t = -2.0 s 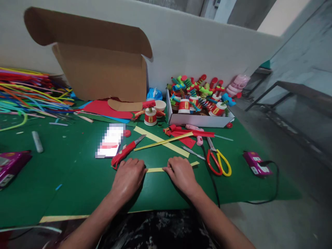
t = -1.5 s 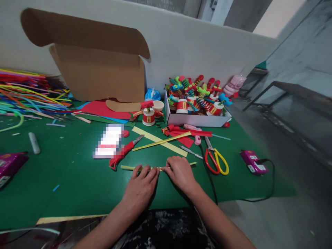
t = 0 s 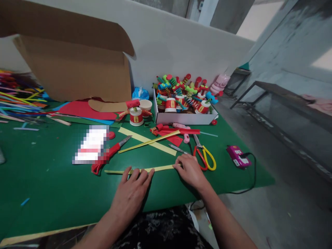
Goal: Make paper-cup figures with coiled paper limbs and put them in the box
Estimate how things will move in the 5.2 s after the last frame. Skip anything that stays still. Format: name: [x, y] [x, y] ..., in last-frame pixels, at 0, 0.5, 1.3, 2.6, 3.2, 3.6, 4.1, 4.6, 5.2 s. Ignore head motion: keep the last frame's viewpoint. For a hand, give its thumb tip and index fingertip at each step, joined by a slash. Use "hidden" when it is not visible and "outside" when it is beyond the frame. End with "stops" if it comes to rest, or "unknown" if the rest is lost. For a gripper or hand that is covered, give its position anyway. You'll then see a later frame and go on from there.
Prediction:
folded yellow paper strip: [148, 169] [148, 170] [147, 170] [147, 170] [140, 171] [141, 171] [141, 171] [143, 171] [144, 171]
left hand: [141, 181]/[153, 170] [141, 180]/[154, 170] [144, 181]/[154, 171] [147, 181]/[155, 172] [109, 176]/[112, 177] [106, 179]/[108, 183] [105, 178]/[102, 186] [104, 178]/[103, 186] [131, 204]/[123, 175]
right hand: [174, 164]/[176, 167] [179, 163]/[180, 166] [152, 204]/[153, 169] [146, 186]/[147, 158] [118, 206]/[118, 170] [119, 209]/[116, 173] [117, 213]/[114, 177] unknown

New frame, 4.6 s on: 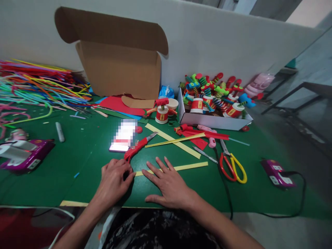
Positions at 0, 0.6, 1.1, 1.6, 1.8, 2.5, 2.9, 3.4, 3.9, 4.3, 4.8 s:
folded yellow paper strip: [166, 169] [168, 170] [169, 170] [165, 170] [164, 170] [170, 172] [168, 170] [169, 172] [172, 174] [178, 142] [168, 158]
left hand: [133, 170]/[131, 176] [155, 200]/[151, 170] [169, 201]/[164, 169] [148, 206]/[145, 172] [141, 209]/[139, 175] [158, 196]/[162, 178] [158, 198]/[159, 177] [160, 198]/[160, 178] [168, 168]/[165, 175] [185, 142]/[176, 143] [185, 146]/[178, 154]

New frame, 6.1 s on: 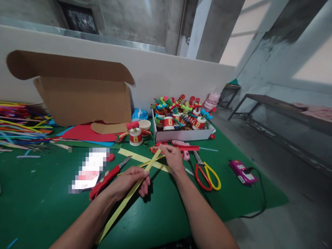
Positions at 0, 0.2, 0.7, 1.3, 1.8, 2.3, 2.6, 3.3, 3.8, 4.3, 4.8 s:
folded yellow paper strip: [135, 188] [134, 188] [147, 167] [153, 152] [195, 136] [168, 142] [156, 152] [157, 159] [149, 160] [156, 156] [186, 141]
folded yellow paper strip: [145, 164] [145, 164] [145, 164] [145, 164] [152, 160] [148, 157] [143, 151] [153, 160] [144, 159] [153, 156] [183, 140]
left hand: [153, 171]/[150, 185] [150, 167]/[149, 178] [152, 168]/[151, 179] [150, 164]/[151, 175] [140, 160]/[138, 169] [136, 163]/[138, 166] [143, 158]/[139, 161] [152, 172]/[148, 183] [144, 172]/[141, 182] [151, 170]/[148, 181] [143, 168]/[142, 173]
right hand: [162, 142]/[158, 147] [165, 141]/[155, 149] [157, 145]/[152, 152] [148, 152]/[144, 159] [169, 139]/[167, 149] [157, 147]/[154, 152] [150, 151]/[147, 159] [158, 145]/[156, 151] [189, 133]/[185, 135] [147, 151]/[138, 158] [175, 135]/[170, 141]

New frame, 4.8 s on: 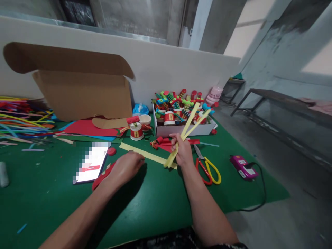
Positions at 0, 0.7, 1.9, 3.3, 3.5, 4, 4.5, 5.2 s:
folded yellow paper strip: [187, 136] [185, 136] [189, 138] [174, 141] [177, 142] [178, 140] [176, 140] [174, 140]
folded yellow paper strip: [183, 134] [182, 134] [186, 138] [172, 142] [175, 142] [175, 141] [173, 143] [172, 143]
wide yellow paper strip: [148, 155] [138, 113] [179, 144] [167, 148] [171, 148] [169, 147] [170, 144] [165, 147]
red paper strip: [179, 143] [179, 143] [161, 124] [161, 152] [162, 154] [156, 151] [160, 158] [158, 154]
left hand: [143, 162]/[143, 167] [146, 130]/[144, 134] [153, 137]/[152, 139] [161, 163]/[153, 164] [162, 164]/[153, 166] [159, 158]/[151, 163] [162, 165]/[154, 171] [160, 160]/[153, 165]
right hand: [175, 130]/[170, 136] [177, 131]/[173, 137] [179, 132]/[177, 134] [165, 135]/[164, 137] [168, 134]/[167, 136] [172, 133]/[167, 134] [172, 134]/[166, 132] [168, 134]/[164, 135]

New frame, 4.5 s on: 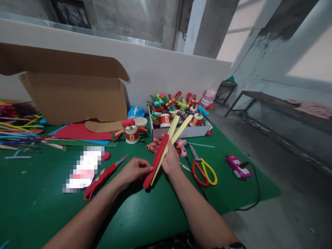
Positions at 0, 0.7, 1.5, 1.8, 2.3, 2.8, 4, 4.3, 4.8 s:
folded yellow paper strip: [173, 142] [170, 142] [163, 149] [162, 149] [160, 153] [159, 152] [204, 139] [181, 144] [137, 164]
folded yellow paper strip: [170, 145] [168, 145] [162, 149] [161, 149] [159, 153] [158, 152] [202, 138] [180, 144] [136, 164]
wide yellow paper strip: [166, 147] [161, 150] [158, 156] [158, 156] [157, 160] [158, 158] [198, 144] [177, 148] [140, 170]
red paper strip: [156, 161] [155, 157] [151, 146] [153, 148] [149, 156] [144, 159] [145, 139] [161, 147] [173, 149]
left hand: [159, 167]/[150, 174] [157, 163]/[149, 168] [145, 159]/[140, 165] [145, 162]/[144, 167] [150, 159]/[145, 161] [150, 156]/[144, 159] [133, 145]/[129, 146] [155, 150]/[152, 149] [143, 154]/[148, 157]
right hand: [169, 136]/[162, 134] [165, 137]/[160, 138] [156, 140]/[156, 146] [153, 141]/[157, 149] [149, 150]/[153, 150] [148, 150]/[152, 150] [192, 132]/[193, 137] [168, 140]/[170, 145] [129, 157]/[129, 168]

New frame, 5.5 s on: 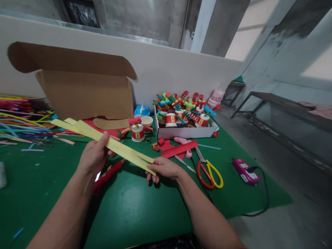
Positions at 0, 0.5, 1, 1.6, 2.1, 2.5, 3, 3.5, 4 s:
folded yellow paper strip: [112, 145] [111, 149] [141, 163] [140, 165] [179, 147] [182, 145] [172, 148] [169, 160] [166, 164]
folded yellow paper strip: [109, 145] [110, 149] [140, 164] [139, 165] [178, 147] [181, 145] [171, 149] [168, 157] [163, 159]
wide yellow paper strip: [106, 142] [116, 171] [144, 169] [142, 167] [176, 150] [179, 146] [170, 149] [165, 155] [161, 154]
left hand: [112, 131]/[119, 140] [114, 135]/[118, 146] [143, 146]/[145, 155] [114, 132]/[122, 140] [96, 131]/[109, 136] [104, 133]/[115, 138] [150, 159]/[154, 151] [140, 162]/[152, 158] [147, 171]/[155, 160]
right hand: [143, 165]/[147, 173] [158, 142]/[150, 151] [137, 166]/[138, 173] [142, 168]/[146, 180] [177, 138]/[175, 139] [183, 139]/[181, 138] [166, 144]/[161, 145] [166, 157]/[161, 159] [176, 147]/[170, 144]

